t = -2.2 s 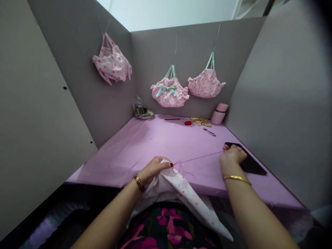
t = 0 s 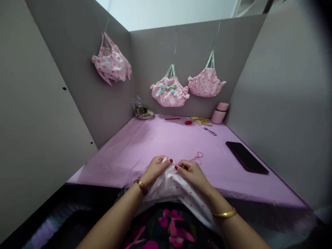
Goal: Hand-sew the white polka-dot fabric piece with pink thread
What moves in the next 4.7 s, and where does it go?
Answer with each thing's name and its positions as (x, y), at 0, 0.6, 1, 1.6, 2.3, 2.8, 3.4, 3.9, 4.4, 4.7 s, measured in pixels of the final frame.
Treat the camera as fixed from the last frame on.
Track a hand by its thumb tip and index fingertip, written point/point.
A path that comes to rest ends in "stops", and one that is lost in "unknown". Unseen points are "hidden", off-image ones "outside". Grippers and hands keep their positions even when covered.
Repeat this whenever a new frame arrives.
right hand: (178, 167)/(180, 171) (181, 163)/(179, 166) (177, 166)/(173, 166) (177, 166)/(173, 166) (177, 166)/(173, 161) (178, 166)/(174, 165) stops

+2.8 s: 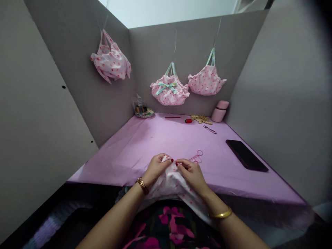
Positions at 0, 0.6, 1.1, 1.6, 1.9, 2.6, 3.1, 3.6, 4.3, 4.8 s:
needle with pink thread: (197, 156) (197, 156) (196, 157) (196, 157) (196, 157) (188, 157) (180, 166) (192, 151) (198, 152) (197, 152)
left hand: (173, 160)/(172, 163) (173, 161)/(173, 164) (174, 161)/(173, 164) (174, 161)/(174, 164) (175, 162)/(175, 165) (177, 165)/(177, 168) (175, 162)/(173, 167) (175, 163)/(174, 167) (174, 160)/(173, 164) (173, 159)/(170, 165)
right hand: (178, 164)/(174, 163) (178, 164)/(174, 165) (178, 164)/(173, 163) (177, 163)/(174, 164) (177, 165)/(175, 163) (199, 135)/(196, 138) (183, 154)/(184, 151) (200, 140)/(198, 143) (174, 166)/(176, 168) (177, 165)/(180, 169)

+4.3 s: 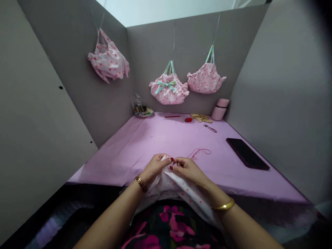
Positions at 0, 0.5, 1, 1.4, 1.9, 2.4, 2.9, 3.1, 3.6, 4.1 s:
right hand: (173, 166)/(175, 167) (177, 164)/(180, 169) (177, 160)/(177, 164) (177, 161)/(175, 165) (176, 162)/(173, 163) (176, 163)/(173, 162) (176, 163)/(173, 159) (176, 164)/(171, 162) stops

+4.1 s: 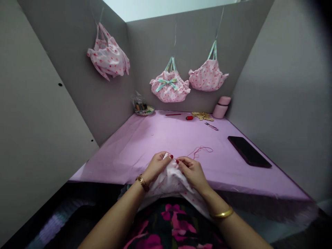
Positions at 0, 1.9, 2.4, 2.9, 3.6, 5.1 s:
needle with pink thread: (199, 149) (190, 154) (183, 160) (199, 149) (198, 147) (195, 149)
left hand: (174, 157)/(173, 161) (178, 162)/(177, 165) (177, 160)/(174, 165) (176, 161)/(174, 165) (174, 158)/(173, 161) (173, 155)/(170, 161)
right hand: (178, 161)/(174, 162) (200, 135)/(197, 137) (186, 148)/(187, 145) (205, 135)/(203, 138) (178, 158)/(180, 156) (178, 161)/(172, 159)

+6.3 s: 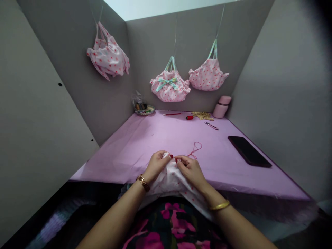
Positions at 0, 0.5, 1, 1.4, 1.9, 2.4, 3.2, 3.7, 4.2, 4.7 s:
needle with pink thread: (195, 148) (195, 148) (194, 149) (194, 148) (194, 150) (185, 153) (177, 160) (200, 148) (199, 150) (197, 152)
right hand: (177, 161)/(173, 159) (178, 161)/(173, 160) (178, 161)/(173, 159) (178, 160)/(173, 158) (177, 161)/(175, 158) (182, 143)/(182, 145) (181, 153)/(181, 154) (217, 134)/(215, 137) unknown

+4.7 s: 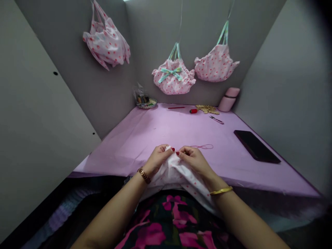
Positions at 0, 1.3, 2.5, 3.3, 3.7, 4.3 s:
right hand: (176, 153)/(179, 158) (180, 153)/(176, 153) (180, 154)/(175, 152) (179, 154)/(175, 149) (179, 154)/(174, 153) (179, 154)/(175, 153)

